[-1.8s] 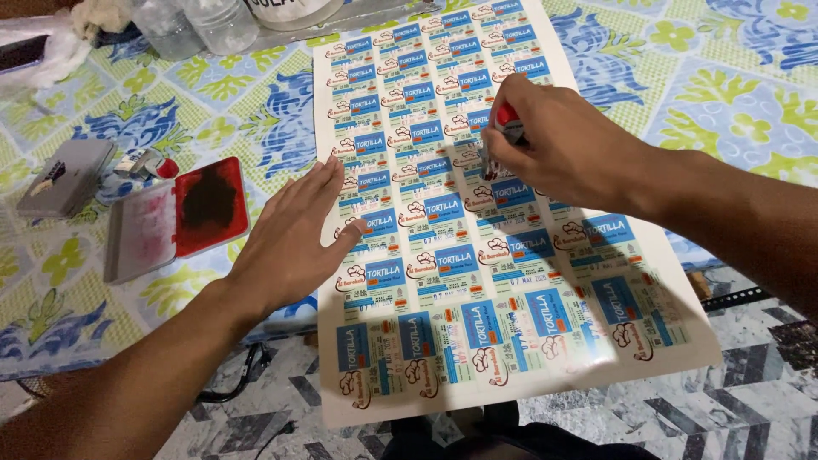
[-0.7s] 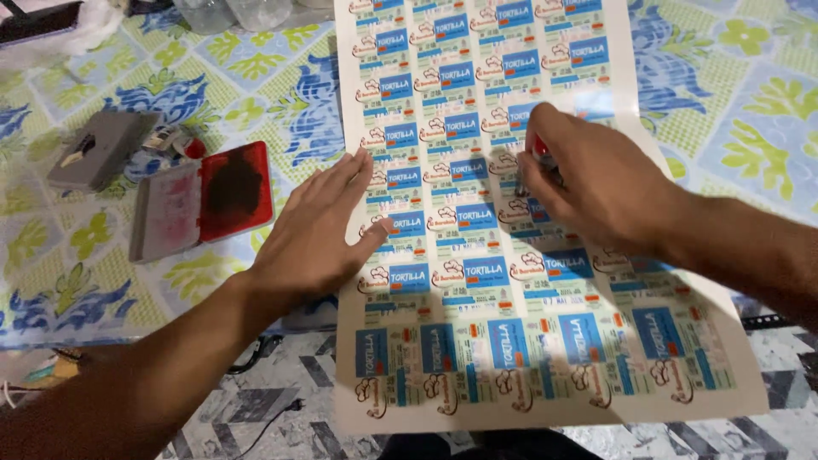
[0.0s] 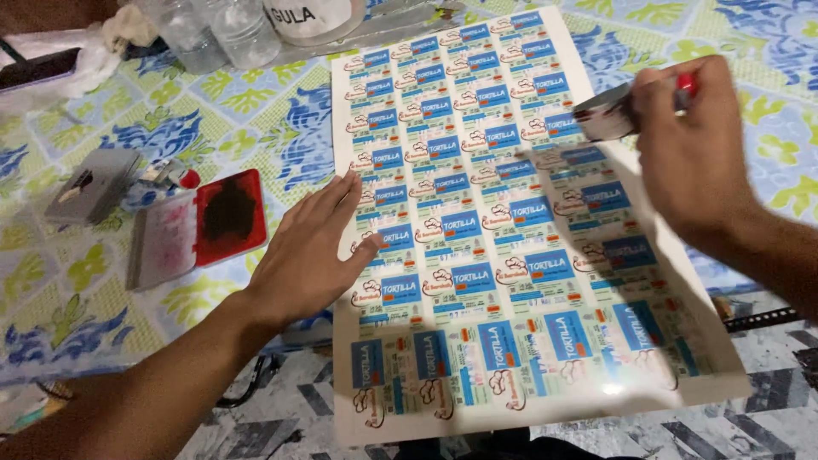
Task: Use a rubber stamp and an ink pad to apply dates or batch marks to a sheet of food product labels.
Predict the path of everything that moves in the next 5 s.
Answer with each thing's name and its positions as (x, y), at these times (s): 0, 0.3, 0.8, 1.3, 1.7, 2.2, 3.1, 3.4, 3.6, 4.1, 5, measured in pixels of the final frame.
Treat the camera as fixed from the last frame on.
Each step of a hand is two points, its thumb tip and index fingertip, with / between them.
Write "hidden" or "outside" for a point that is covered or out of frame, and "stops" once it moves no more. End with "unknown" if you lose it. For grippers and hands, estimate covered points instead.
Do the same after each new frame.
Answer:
date stamp with red knob: (626, 107) (638, 126) (601, 152) (590, 167) (588, 168) (627, 14) (179, 215) (204, 210) (214, 215) (427, 85) (439, 178)
sheet of tortilla labels: (488, 204) (490, 209) (490, 208) (490, 210) (489, 213) (492, 210) (486, 201) (493, 201) (493, 197) (495, 185) (495, 182)
left hand: (377, 240)/(355, 184) (376, 240)/(358, 181) (376, 240)/(357, 183) (376, 242)/(357, 183) (374, 242)/(355, 182) (377, 244)/(356, 185) (394, 249)/(382, 221) (395, 244)/(363, 185) (394, 240)/(364, 176) (392, 219)/(362, 168) (391, 265)/(375, 206)
right hand: (644, 75)/(653, 89) (643, 99)/(659, 110) (594, 153)/(610, 139) (589, 175)/(602, 155) (588, 172)/(599, 151) outside/(625, 19) (181, 240)/(191, 210) (172, 198)/(191, 178) (188, 203)/(204, 183) (434, 38)/(452, 79) (421, 166)/(433, 172)

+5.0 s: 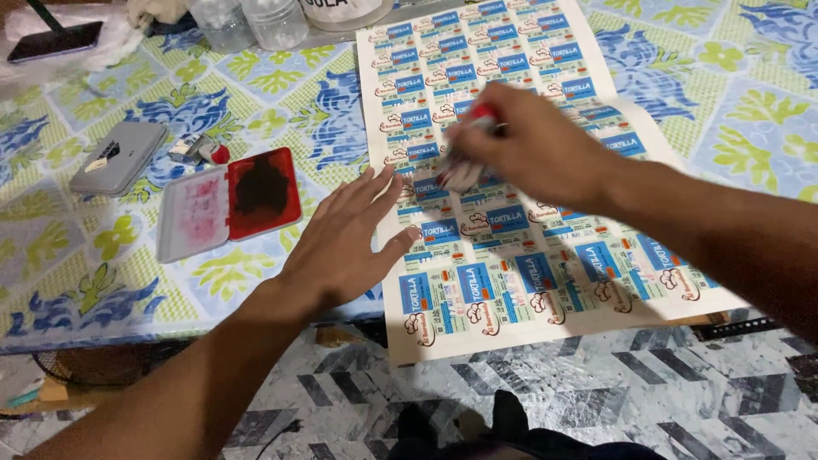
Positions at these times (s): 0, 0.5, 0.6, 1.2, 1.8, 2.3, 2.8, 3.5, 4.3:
date stamp with red knob: (469, 148) (422, 183) (423, 183) (418, 189) (419, 178) (529, 153) (496, 169) (489, 177) (600, 131)
left hand: (413, 234)/(398, 179) (417, 232)/(401, 194) (418, 232)/(402, 195) (412, 233)/(403, 200) (413, 231)/(401, 186) (419, 235)/(398, 177) stops
right hand: (454, 135)/(463, 143) (415, 178)/(421, 169) (418, 177)/(422, 169) (415, 183)/(419, 173) (414, 165)/(427, 170) (519, 138)/(536, 148) (484, 168)/(501, 157) (481, 184)/(496, 173) (601, 107)/(607, 116)

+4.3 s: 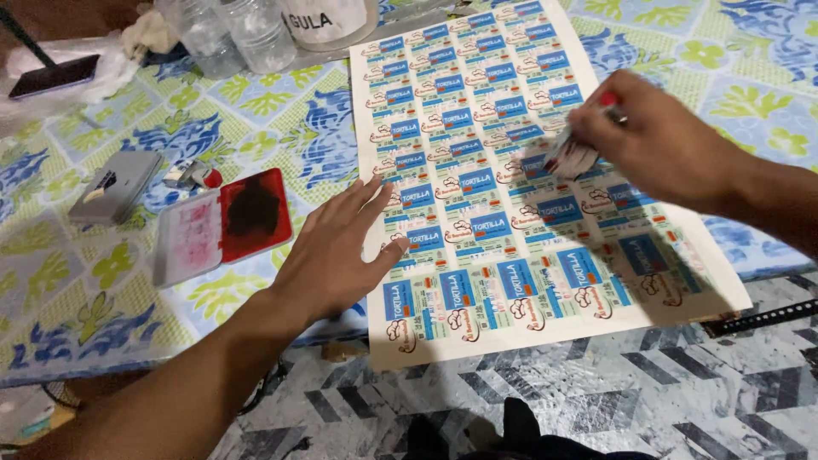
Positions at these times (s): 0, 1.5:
date stamp with red knob: (582, 141) (228, 214)
sheet of tortilla labels: (505, 172) (484, 168)
right hand: (579, 119)/(588, 125) (205, 213)/(230, 194)

